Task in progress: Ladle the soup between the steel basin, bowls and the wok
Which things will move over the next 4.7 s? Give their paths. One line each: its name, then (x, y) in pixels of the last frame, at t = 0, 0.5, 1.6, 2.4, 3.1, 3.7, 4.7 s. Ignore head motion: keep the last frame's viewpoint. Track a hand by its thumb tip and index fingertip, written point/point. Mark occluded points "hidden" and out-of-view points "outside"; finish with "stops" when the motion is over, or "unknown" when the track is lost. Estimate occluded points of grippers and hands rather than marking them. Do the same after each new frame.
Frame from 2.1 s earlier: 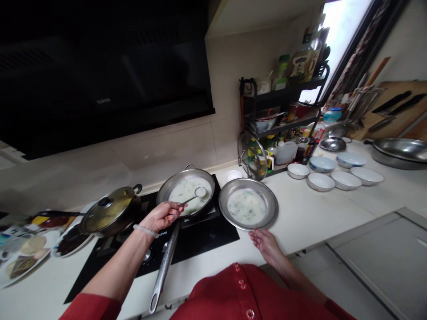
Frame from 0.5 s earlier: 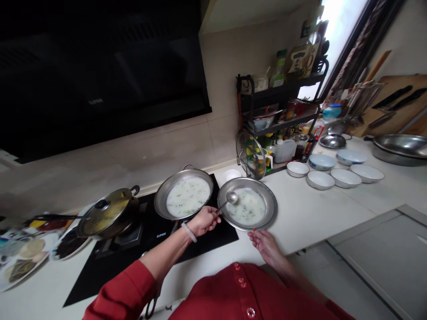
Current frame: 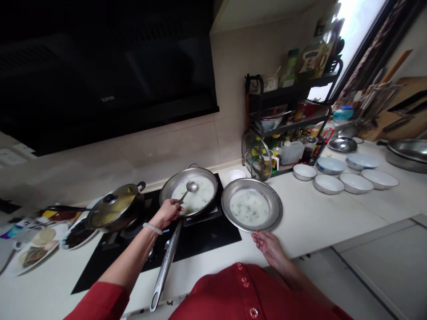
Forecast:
small steel ladle: (187, 191) (190, 198) (194, 197) (228, 201) (210, 195) (196, 190) (192, 199)
left hand: (184, 206)/(185, 203) (182, 209)/(181, 206) (180, 207)/(184, 202) (215, 212)/(219, 212) unknown

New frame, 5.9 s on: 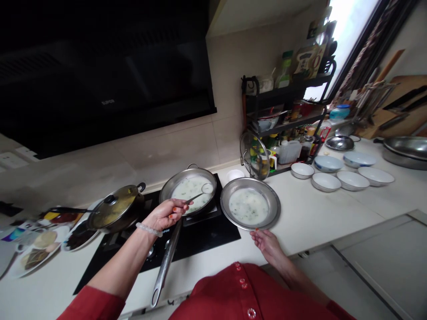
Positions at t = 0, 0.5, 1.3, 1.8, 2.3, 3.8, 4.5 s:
small steel ladle: (202, 194) (230, 204) (219, 186) (190, 193) (194, 194) (228, 201) (233, 203)
left hand: (185, 207)/(190, 201) (222, 217)/(225, 218) (201, 205)/(206, 200) (190, 204)/(189, 202) (183, 204)/(186, 199) (216, 212)/(219, 211) (221, 217)/(225, 217)

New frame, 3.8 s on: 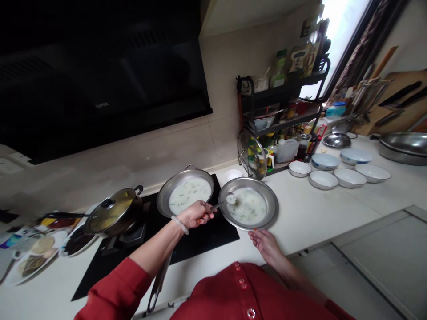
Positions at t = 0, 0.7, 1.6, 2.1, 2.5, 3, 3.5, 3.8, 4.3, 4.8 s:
small steel ladle: (225, 202) (230, 204) (187, 194) (189, 196) (191, 196) (194, 195) (215, 193) (228, 204) (228, 197) (188, 198)
left hand: (214, 213)/(216, 212) (219, 218)/(222, 218) (187, 205)/(186, 203) (180, 207)/(182, 203) (178, 207)/(182, 202) (180, 207)/(184, 200) (200, 208)/(205, 203) (222, 220)/(221, 221) (220, 214)/(221, 213) (183, 212)/(183, 211)

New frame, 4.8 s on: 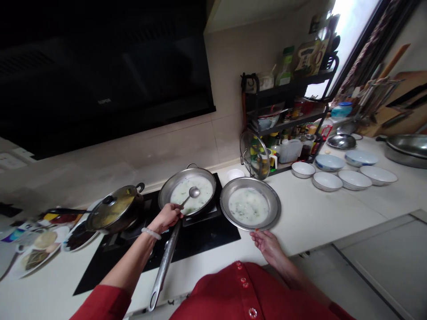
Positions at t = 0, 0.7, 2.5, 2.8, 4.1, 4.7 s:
small steel ladle: (189, 196) (193, 201) (233, 202) (232, 199) (194, 200) (193, 198)
left hand: (185, 211)/(184, 210) (179, 212)/(182, 208) (222, 225)/(223, 222) (222, 223)/(223, 221) (181, 211)/(183, 207) (179, 210)/(182, 205)

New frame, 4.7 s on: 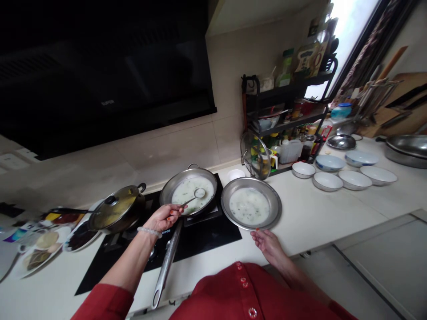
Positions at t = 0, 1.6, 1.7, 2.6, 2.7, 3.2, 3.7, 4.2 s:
small steel ladle: (195, 197) (231, 201) (232, 198) (189, 202) (192, 202) (194, 200) (194, 200) (201, 193)
left hand: (180, 209)/(184, 204) (220, 226)/(222, 222) (219, 225)/(222, 221) (183, 215)/(181, 214) (182, 214)/(181, 213) (178, 212)/(181, 207) (179, 211)/(182, 206) (184, 209)/(188, 203)

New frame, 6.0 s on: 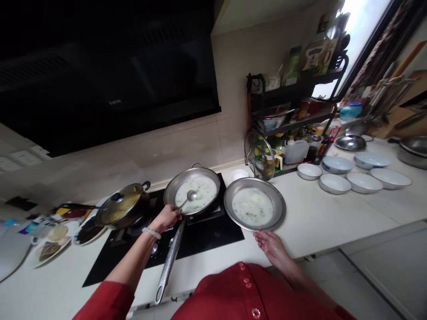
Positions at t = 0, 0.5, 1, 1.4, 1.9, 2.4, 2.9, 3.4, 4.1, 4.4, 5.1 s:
small steel ladle: (187, 199) (192, 199) (195, 200) (197, 200) (208, 193) (233, 206) (226, 192) (193, 197) (194, 198) (193, 198) (196, 200)
left hand: (185, 214)/(182, 212) (179, 211)/(179, 207) (181, 211)/(184, 206) (182, 212)/(185, 207) (191, 208)/(195, 204) (221, 223)/(224, 223) (211, 210)/(214, 206) (190, 210)/(189, 208) (185, 210)/(184, 206) stops

